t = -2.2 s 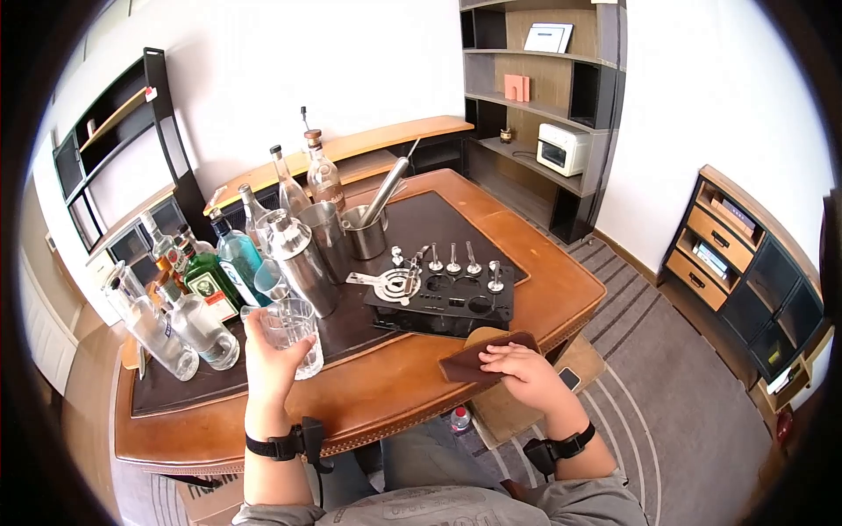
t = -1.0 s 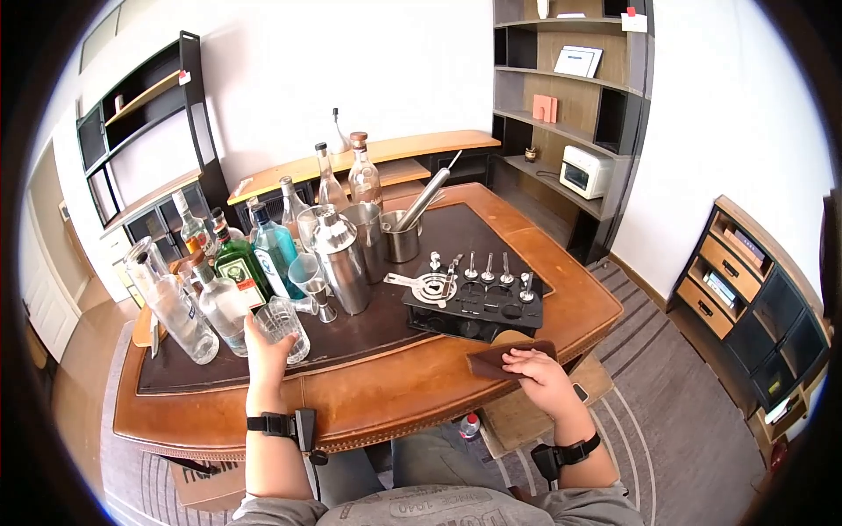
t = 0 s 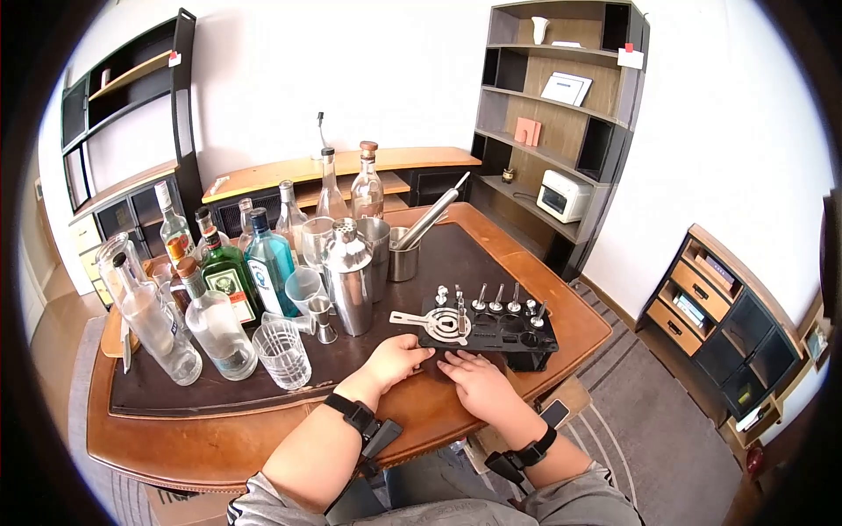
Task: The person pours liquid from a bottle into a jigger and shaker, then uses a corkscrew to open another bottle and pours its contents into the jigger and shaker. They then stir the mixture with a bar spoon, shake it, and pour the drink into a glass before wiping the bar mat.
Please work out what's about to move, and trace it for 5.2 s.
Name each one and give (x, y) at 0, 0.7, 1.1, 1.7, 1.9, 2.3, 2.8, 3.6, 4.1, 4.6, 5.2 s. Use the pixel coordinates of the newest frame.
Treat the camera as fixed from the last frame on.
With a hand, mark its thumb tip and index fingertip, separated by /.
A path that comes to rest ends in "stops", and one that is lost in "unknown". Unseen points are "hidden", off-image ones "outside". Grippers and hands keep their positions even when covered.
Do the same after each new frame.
brown wiping cloth: (460, 362) (460, 360) (482, 358) (497, 362) (508, 363) (464, 359) (458, 365) (514, 342) (515, 360) (519, 361) (534, 367)
right hand: (463, 380)/(446, 362) (460, 374)/(446, 359) (481, 357)/(473, 345) (505, 382)/(496, 365) (512, 375)/(509, 361) (445, 370)/(435, 349) (456, 393)/(440, 375) (502, 344)/(504, 333) (497, 374)/(499, 359) (492, 374)/(500, 359) (496, 360)/(496, 346)

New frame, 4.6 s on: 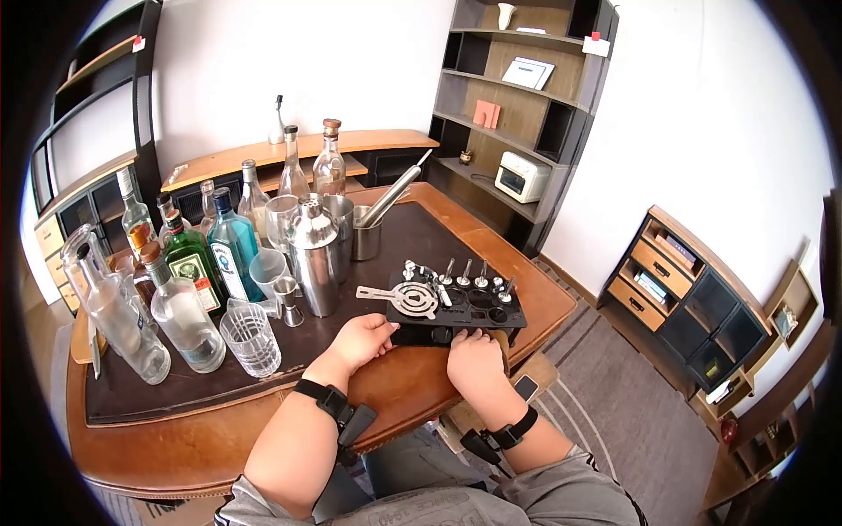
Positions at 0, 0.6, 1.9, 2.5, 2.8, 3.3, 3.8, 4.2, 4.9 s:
brown wiping cloth: (489, 334) (505, 339) (497, 334) (489, 333) (485, 332) (445, 330) (496, 330) hidden hidden
right hand: (463, 348)/(470, 332) (466, 333)/(465, 320) (456, 328)/(455, 301) (465, 306)/(468, 298) (444, 334)/(440, 322) (422, 345)/(406, 335) (474, 332)/(473, 316) (473, 303)/(476, 294) (475, 316)/(476, 300)

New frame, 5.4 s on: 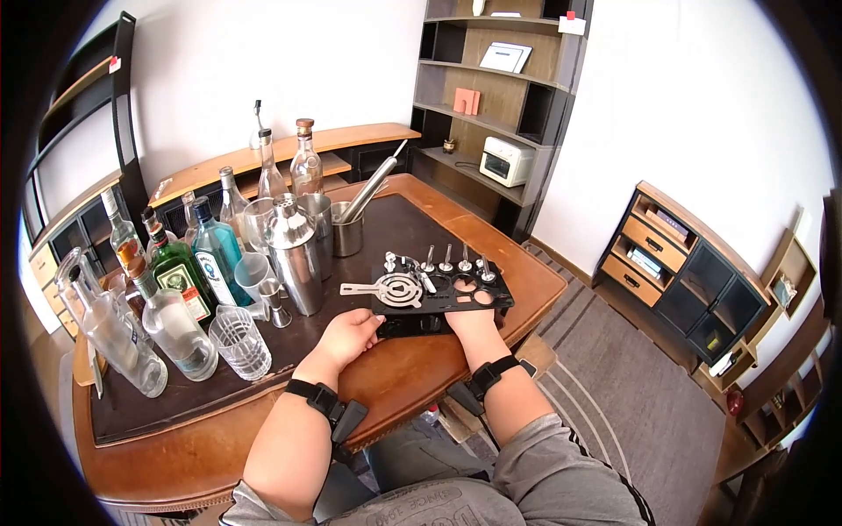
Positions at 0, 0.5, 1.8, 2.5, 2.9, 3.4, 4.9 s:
brown wiping cloth: hidden (488, 325) (477, 325) (490, 321) (441, 322) (508, 335) (502, 321)
right hand: (452, 289)/(459, 280) (444, 317)/(441, 296) (420, 322)/(419, 313) (433, 311)/(432, 300) (386, 324)/(386, 317) (458, 324)/(462, 315) (453, 315)/(446, 304)

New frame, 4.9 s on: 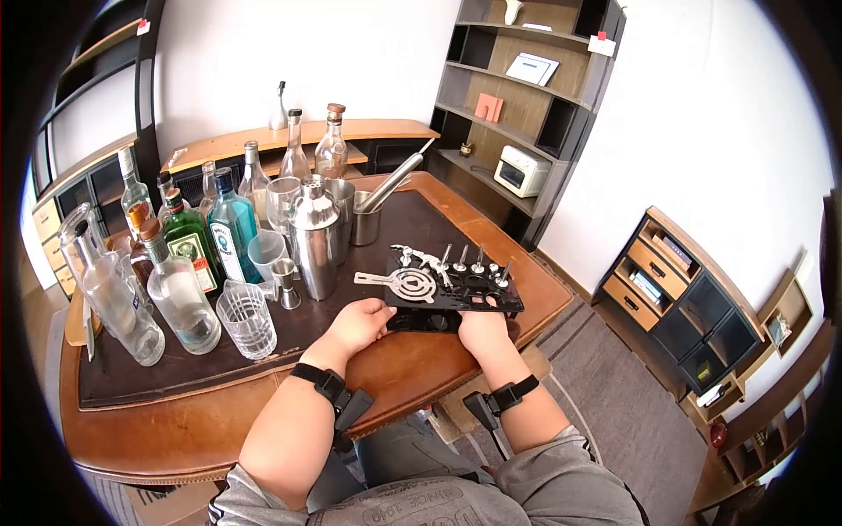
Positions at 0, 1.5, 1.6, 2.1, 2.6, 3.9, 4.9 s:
brown wiping cloth: (509, 326) hidden hidden (460, 318) hidden hidden (469, 321)
right hand: (462, 315)/(457, 303) (466, 323)/(450, 308) (465, 323)/(447, 309) (461, 332)/(440, 315) (463, 324)/(449, 311) (469, 322)/(455, 308) (421, 313)/(415, 302)

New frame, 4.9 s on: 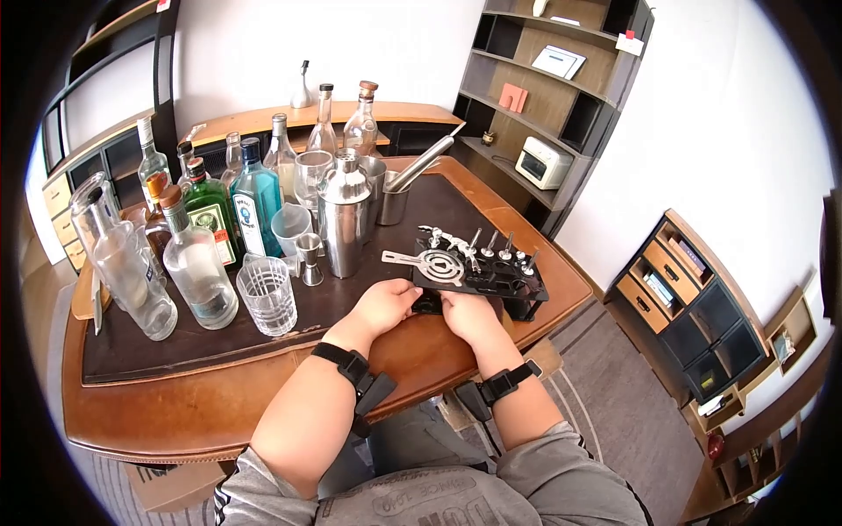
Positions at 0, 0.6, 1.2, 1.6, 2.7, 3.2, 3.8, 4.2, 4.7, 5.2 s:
brown wiping cloth: (493, 308) (498, 305) (519, 316) (506, 314) hidden hidden hidden hidden (542, 320) (552, 303)
right hand: (446, 297)/(440, 285) (441, 287)/(440, 271) (470, 313)/(474, 296) (505, 331)/(501, 321) (532, 304)/(529, 291) (526, 287)/(529, 276) (532, 276)/(533, 268) (529, 297)/(527, 278) (549, 312)/(545, 308) (556, 299)/(552, 288)

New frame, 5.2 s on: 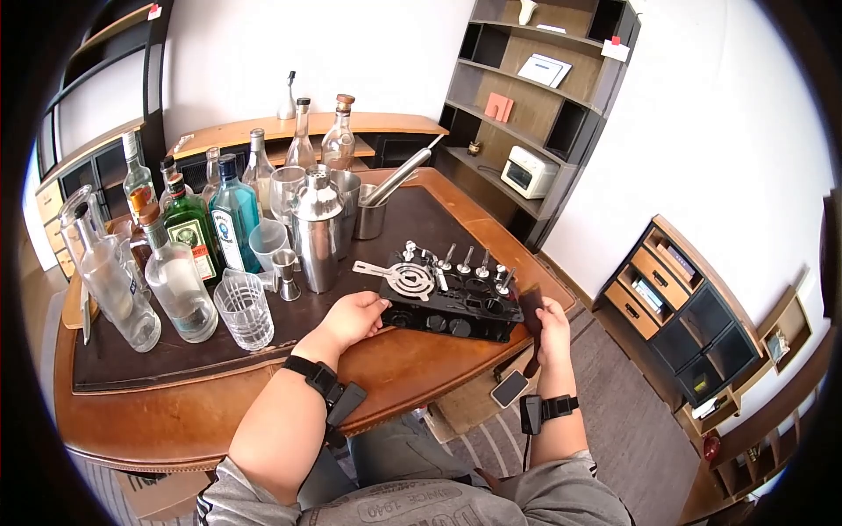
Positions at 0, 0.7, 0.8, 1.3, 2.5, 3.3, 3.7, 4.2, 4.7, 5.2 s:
brown wiping cloth: (531, 316) (518, 336) (517, 335) (520, 334) (470, 351) (441, 335) (430, 328) (408, 317) (453, 335) (431, 329)
right hand: (536, 312)/(531, 301) (523, 320)/(513, 318) (518, 320)/(508, 317) (524, 321)/(518, 320) (473, 365)/(467, 352) (409, 312)/(401, 296) (445, 335)/(430, 325) (414, 333)/(401, 328) (464, 346)/(455, 341) (428, 349)/(417, 342)

